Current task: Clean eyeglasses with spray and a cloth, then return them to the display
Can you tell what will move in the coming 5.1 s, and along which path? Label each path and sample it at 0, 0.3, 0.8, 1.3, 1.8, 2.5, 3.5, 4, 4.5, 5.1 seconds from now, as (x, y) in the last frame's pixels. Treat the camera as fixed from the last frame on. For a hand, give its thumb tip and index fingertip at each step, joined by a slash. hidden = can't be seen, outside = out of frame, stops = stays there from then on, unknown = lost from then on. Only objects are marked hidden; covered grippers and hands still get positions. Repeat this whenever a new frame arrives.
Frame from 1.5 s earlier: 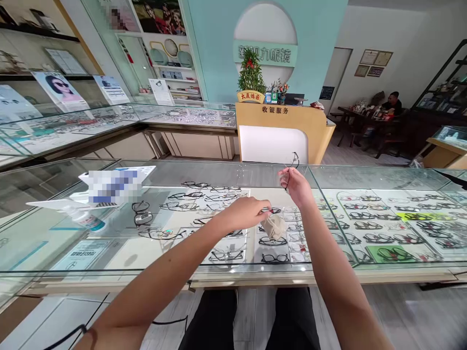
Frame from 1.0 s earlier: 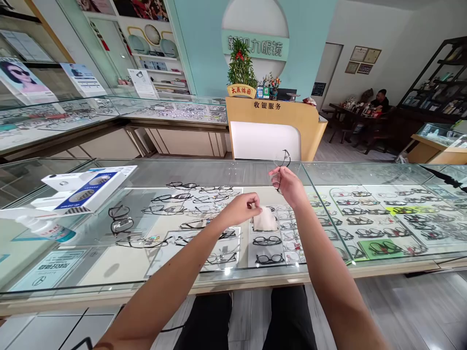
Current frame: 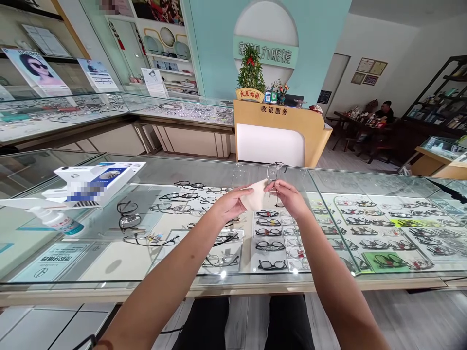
beige cleaning cloth: (255, 196) (257, 197) (258, 198) (253, 185) stops
black half-rim eyeglasses: (276, 181) (274, 181) (277, 180) (268, 185) (263, 187) (260, 189) (256, 190) stops
left hand: (255, 191)/(258, 185) (256, 191)/(254, 188) (259, 194)/(254, 192) (255, 188)/(250, 184) (255, 183)/(250, 184) (256, 183)/(251, 192) (249, 178)/(245, 175) (250, 180)/(245, 170) (259, 185)/(254, 192) (253, 181)/(252, 189)
right hand: (274, 184)/(269, 190) (276, 184)/(271, 191) (275, 183)/(270, 191) (267, 190)/(262, 197) (261, 195)/(257, 205) (258, 197)/(255, 207) (259, 197)/(254, 205) (260, 195)/(254, 204) (258, 195)/(255, 206) (257, 196)/(254, 208)

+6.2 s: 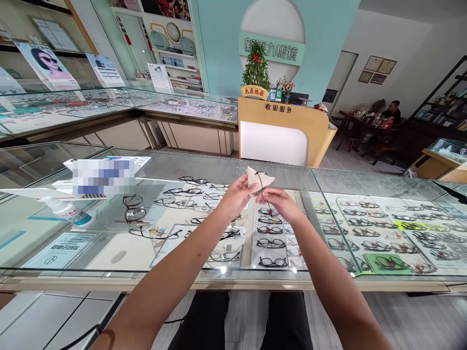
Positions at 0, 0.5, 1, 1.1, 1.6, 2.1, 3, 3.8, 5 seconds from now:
beige cleaning cloth: (258, 180) (256, 183) (256, 186) (261, 189) (268, 193) (260, 188) stops
black half-rim eyeglasses: (261, 187) (259, 187) (271, 181) (274, 179) (274, 178) (270, 179) stops
left hand: (261, 185)/(257, 182) (260, 179)/(256, 191) (253, 174)/(255, 181) (260, 180)/(262, 187) (271, 191)/(268, 199) (270, 187)/(262, 197) stops
right hand: (262, 194)/(258, 201) (259, 195)/(257, 204) (272, 184)/(267, 189) (275, 181)/(269, 185) (274, 180)/(268, 184) (269, 183)/(261, 185) (268, 185)/(266, 188) (268, 184)/(268, 187) (270, 185)/(272, 189)

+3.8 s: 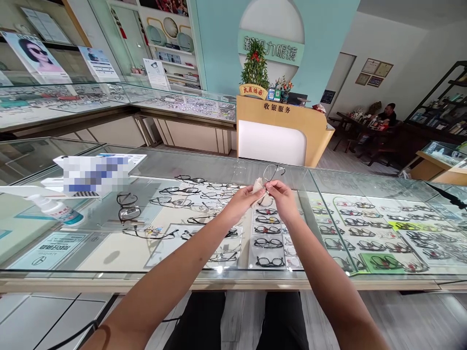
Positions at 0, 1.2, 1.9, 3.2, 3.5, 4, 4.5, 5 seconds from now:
beige cleaning cloth: (259, 189) (259, 190) (261, 191) (280, 222) (289, 235) stops
black half-rim eyeglasses: (268, 180) (268, 181) (270, 180) (292, 173) (293, 170) (263, 180) (262, 182) (262, 175)
left hand: (267, 189)/(264, 195) (266, 187)/(262, 196) (270, 194)/(267, 193) (282, 228)/(282, 210) (276, 206)/(275, 204) (266, 192)/(260, 168) (265, 190)/(257, 174) (254, 179)/(243, 166)
right hand: (267, 184)/(267, 187) (269, 185)/(270, 189) (270, 183)/(271, 186) (294, 173)/(295, 177) (295, 172)/(294, 176) (275, 184)/(274, 189) (275, 185)/(272, 188) (274, 184)/(284, 169)

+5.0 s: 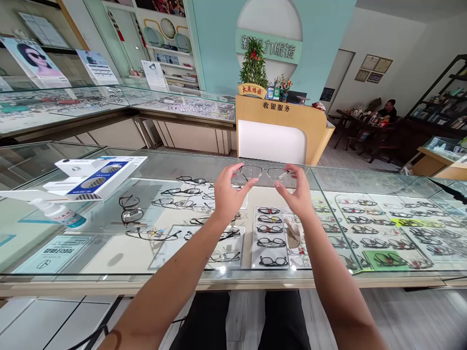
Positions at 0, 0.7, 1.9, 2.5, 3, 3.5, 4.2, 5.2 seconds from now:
black half-rim eyeglasses: (263, 174) (268, 122) (257, 111) (258, 115) (262, 118) (264, 119) (263, 118) (261, 125)
left hand: (256, 179)/(244, 165) (245, 131)/(223, 104) (246, 119)/(215, 91) (248, 122)/(216, 93) (247, 127)/(230, 106) (251, 127)/(228, 102) (253, 128)/(227, 103) (251, 130)/(231, 111)
right hand: (276, 183)/(285, 168) (283, 147)/(303, 120) (281, 131)/(295, 105) (281, 133)/(293, 110) (279, 129)/(292, 107) (282, 135)/(291, 113) (281, 132)/(292, 106) (275, 135)/(286, 120)

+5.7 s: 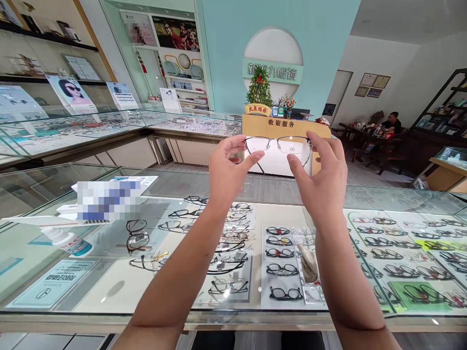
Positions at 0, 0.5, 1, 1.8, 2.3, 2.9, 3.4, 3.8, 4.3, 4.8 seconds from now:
black half-rim eyeglasses: (276, 147) (279, 144) (278, 145) (273, 156) (276, 163) (278, 148) (268, 146) (248, 192) (181, 236) (172, 247)
left hand: (262, 152)/(247, 138) (267, 152)/(240, 128) (268, 152)/(244, 130) (277, 168)/(267, 141) (281, 175)/(272, 141) (273, 157)/(273, 159) (273, 157)/(272, 163) (243, 195)/(242, 199) (168, 236)/(171, 237) (170, 242)/(175, 242)
right hand: (291, 157)/(302, 131) (317, 143)/(313, 129) (316, 140)/(300, 140) (287, 163)/(285, 165) (286, 168)/(285, 172) (288, 157)/(285, 160) (273, 165)/(274, 166) (291, 179)/(290, 173) (283, 203)/(286, 200) (281, 201)/(283, 199)

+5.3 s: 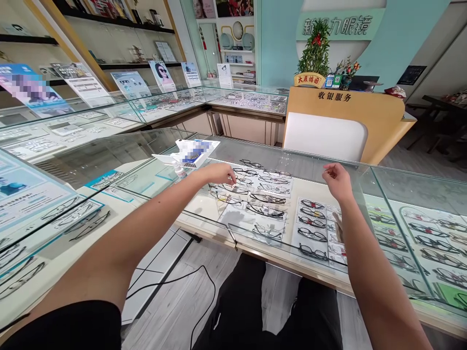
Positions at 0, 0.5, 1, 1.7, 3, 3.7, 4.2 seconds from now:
thin dark-framed eyeglasses: (239, 182) (244, 176) (256, 164) (319, 162) (314, 169) (309, 173) (309, 173)
left hand: (232, 183)/(234, 184) (237, 178)/(238, 179) (250, 166)/(247, 166) (316, 164)/(308, 167) (305, 173)/(304, 174) (299, 176)/(298, 178) (299, 175)/(297, 177)
right hand: (324, 175)/(324, 169) (323, 175)/(324, 169) (323, 174)/(324, 167) (321, 175)/(322, 167) (313, 167)/(314, 175) (304, 173)/(309, 181) (305, 172)/(309, 181)

